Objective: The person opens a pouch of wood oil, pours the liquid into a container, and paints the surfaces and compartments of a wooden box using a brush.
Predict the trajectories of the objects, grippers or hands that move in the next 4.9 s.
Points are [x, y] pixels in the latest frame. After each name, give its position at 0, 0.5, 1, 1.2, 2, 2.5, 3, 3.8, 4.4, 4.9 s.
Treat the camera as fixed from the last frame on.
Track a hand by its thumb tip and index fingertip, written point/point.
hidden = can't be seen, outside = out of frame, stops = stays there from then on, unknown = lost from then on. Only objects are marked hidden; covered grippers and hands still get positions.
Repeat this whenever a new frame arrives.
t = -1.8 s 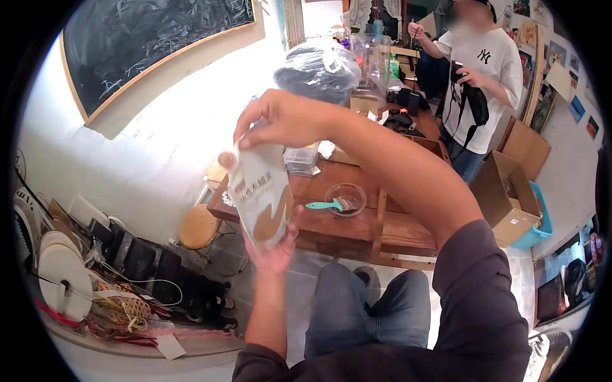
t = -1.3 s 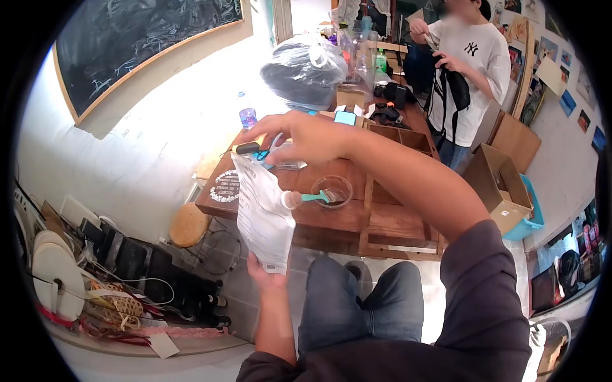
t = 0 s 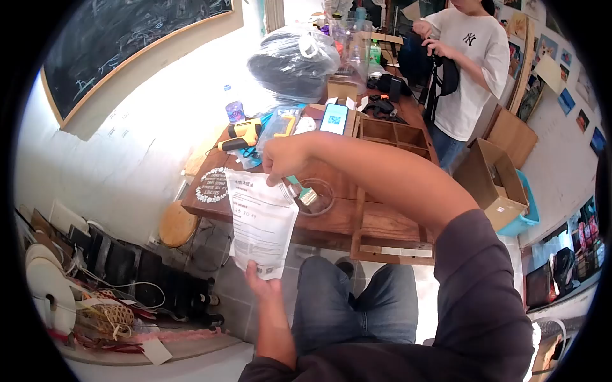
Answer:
left hand: [250, 262]/[245, 243] [252, 260]/[222, 249] [253, 259]/[222, 246] [252, 258]/[223, 245] [254, 254]/[225, 241] [258, 252]/[226, 238] [258, 253]/[226, 240] [259, 254]/[228, 240] [259, 253]/[229, 240] [262, 255]/[235, 241]
right hand: [272, 186]/[278, 182] [282, 186]/[283, 181] [282, 185]/[283, 181] [282, 183]/[283, 180] [289, 185]/[286, 181] [291, 185]/[289, 183] [292, 185]/[289, 182] [292, 184]/[291, 181] [293, 185]/[291, 182] [291, 180]/[290, 176]

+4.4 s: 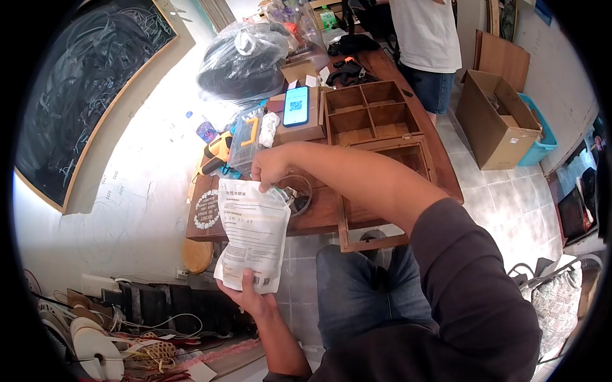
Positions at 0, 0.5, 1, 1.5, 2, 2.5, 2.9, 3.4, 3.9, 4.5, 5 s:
white wood oil pouch: [252, 235] [253, 234] [260, 234] [262, 234] [262, 233] [259, 232] [250, 227] [246, 217] [245, 202] [247, 195] [239, 181]
small white screw cap: hidden hidden hidden hidden hidden hidden hidden hidden [237, 228] [200, 199] [149, 154]
left hand: [248, 270]/[222, 264] [252, 270]/[227, 263] [268, 268]/[247, 260] [269, 267]/[250, 258] [269, 268]/[252, 257] [260, 267]/[253, 252] [244, 264]/[246, 247] [235, 247]/[243, 229] [242, 233]/[266, 212] [251, 220]/[245, 215] [151, 163]/[146, 160]
right hand: [263, 193]/[261, 190] [258, 190]/[257, 186] [252, 185]/[251, 185] [250, 181]/[251, 182] [246, 181]/[248, 181] [242, 177]/[246, 175] [239, 174]/[231, 180] [244, 158]/[236, 161] [215, 147]/[213, 145] [211, 135]/[216, 131] [207, 123]/[209, 122]

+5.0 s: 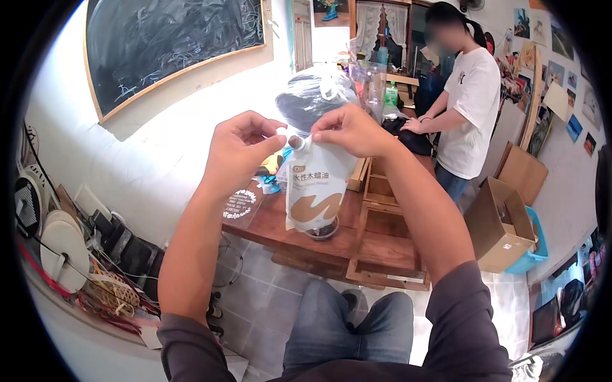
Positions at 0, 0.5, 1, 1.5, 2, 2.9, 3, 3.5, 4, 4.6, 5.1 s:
white wood oil pouch: [317, 186] [329, 186] [332, 183] [339, 184] [338, 184] [324, 188] [318, 192] [304, 175] [261, 181] [277, 179] [278, 179]
small white screw cap: [282, 133] [306, 139] [305, 130] [312, 130] [308, 125] [289, 141] [291, 146] [272, 131] [232, 146] [253, 163] [258, 165]
left hand: [282, 139]/[277, 134] [300, 142]/[296, 133] [295, 128]/[293, 126] [305, 137]/[308, 127] [305, 127]/[307, 123] [280, 136]/[283, 134] [287, 142]/[285, 143] [273, 143]/[272, 122] [237, 157]/[244, 160] [260, 175]/[262, 175] [250, 238]/[253, 243]
right hand: [317, 139]/[316, 138] [325, 136]/[321, 134] [328, 132]/[327, 128] [334, 130]/[333, 126] [333, 128]/[332, 123] [316, 133]/[313, 129] [313, 141]/[311, 136] [301, 126]/[296, 123] [259, 133]/[254, 125] [489, 224]/[487, 233] [445, 301]/[438, 306]

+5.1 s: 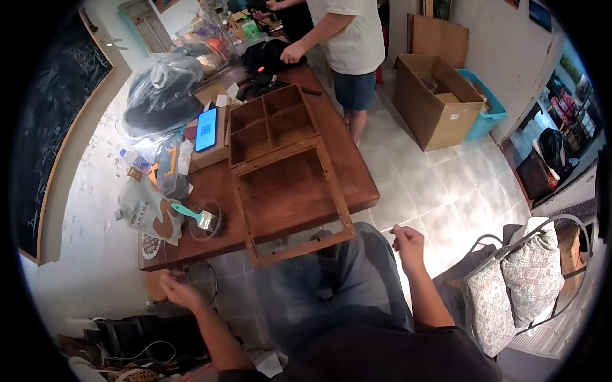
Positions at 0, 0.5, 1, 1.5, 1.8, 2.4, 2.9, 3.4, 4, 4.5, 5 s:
left hand: [164, 275]/[172, 275] [175, 270]/[197, 274] [192, 242]/[194, 247] [193, 223]/[193, 221] [174, 238]/[174, 237] [182, 222]/[188, 225] [192, 234]/[197, 234] [217, 252]/[220, 251] [179, 218]/[190, 220] [176, 230]/[187, 232] [228, 258]/[243, 262]
right hand: [396, 226]/[391, 235] [403, 209]/[400, 213] [396, 229]/[396, 231] [403, 186]/[403, 186] [382, 235]/[379, 238] [363, 259]/[360, 263] [396, 220]/[394, 222] [364, 230]/[359, 230] [363, 249]/[360, 250] [382, 222]/[380, 225] [358, 244]/[346, 245]

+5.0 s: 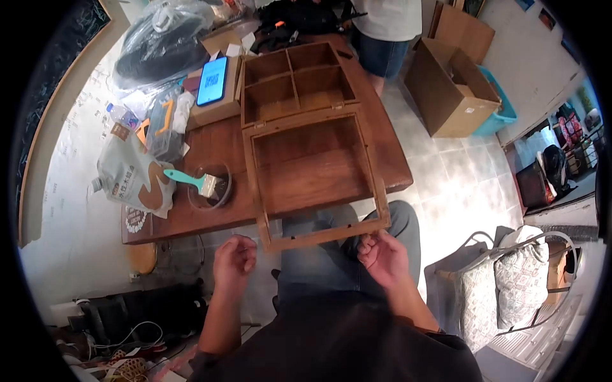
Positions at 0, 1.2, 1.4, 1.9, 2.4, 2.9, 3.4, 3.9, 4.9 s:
teal-handled paintbrush: [195, 181] [195, 181] [195, 181] [195, 181] [195, 181] [195, 181] [195, 181] [195, 181] [189, 170]
wooden compartment box with hinged lid: [295, 84] [295, 83] [291, 80] [291, 80] [287, 78] [294, 85] [351, 132] [353, 137] [353, 137]
left hand: [232, 239]/[249, 244] [178, 161]/[176, 108] [198, 115]/[191, 79] [200, 64]/[207, 48] [221, 53]/[233, 55] [230, 89]/[236, 104] [272, 180]/[279, 159] [159, 211]/[161, 205] [180, 155]/[186, 152]
right hand: [384, 232]/[371, 231] [377, 125]/[386, 114] [373, 132]/[380, 122] [374, 144]/[380, 131] [356, 127]/[366, 109] [359, 125]/[357, 100] [413, 193]/[417, 161] [376, 240]/[381, 224] [210, 201]/[227, 133]

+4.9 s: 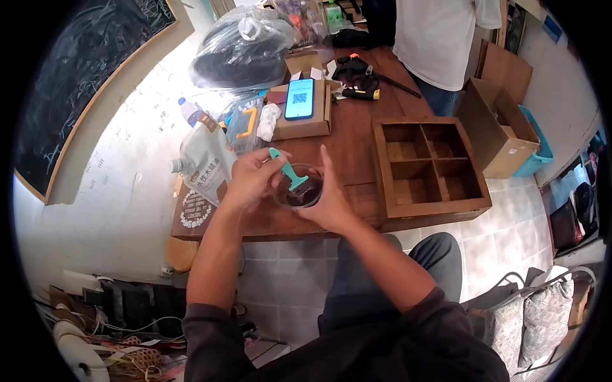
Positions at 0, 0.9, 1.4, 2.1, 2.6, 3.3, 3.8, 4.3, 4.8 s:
teal-handled paintbrush: [291, 174] [268, 191] [259, 183] [269, 158] [267, 156] [287, 155] [311, 180] [287, 162] [266, 167]
clear plastic cup: [300, 188] [305, 184] [311, 182] [307, 183] [307, 185] [310, 184] [315, 182] stops
left hand: [283, 158]/[286, 157] [253, 197]/[256, 191] [237, 183]/[242, 180] [235, 142]/[245, 152] [237, 136]/[242, 147] [265, 130]/[263, 146] [304, 182]/[300, 178] [260, 135]/[256, 150] [233, 160]/[240, 170]
right hand: [298, 208]/[325, 148] [304, 206]/[340, 148] [309, 201]/[343, 148] [307, 205]/[341, 148] [306, 204]/[338, 149] [305, 202]/[340, 150] [309, 201]/[345, 149] [307, 197]/[346, 149] [312, 222]/[346, 172]

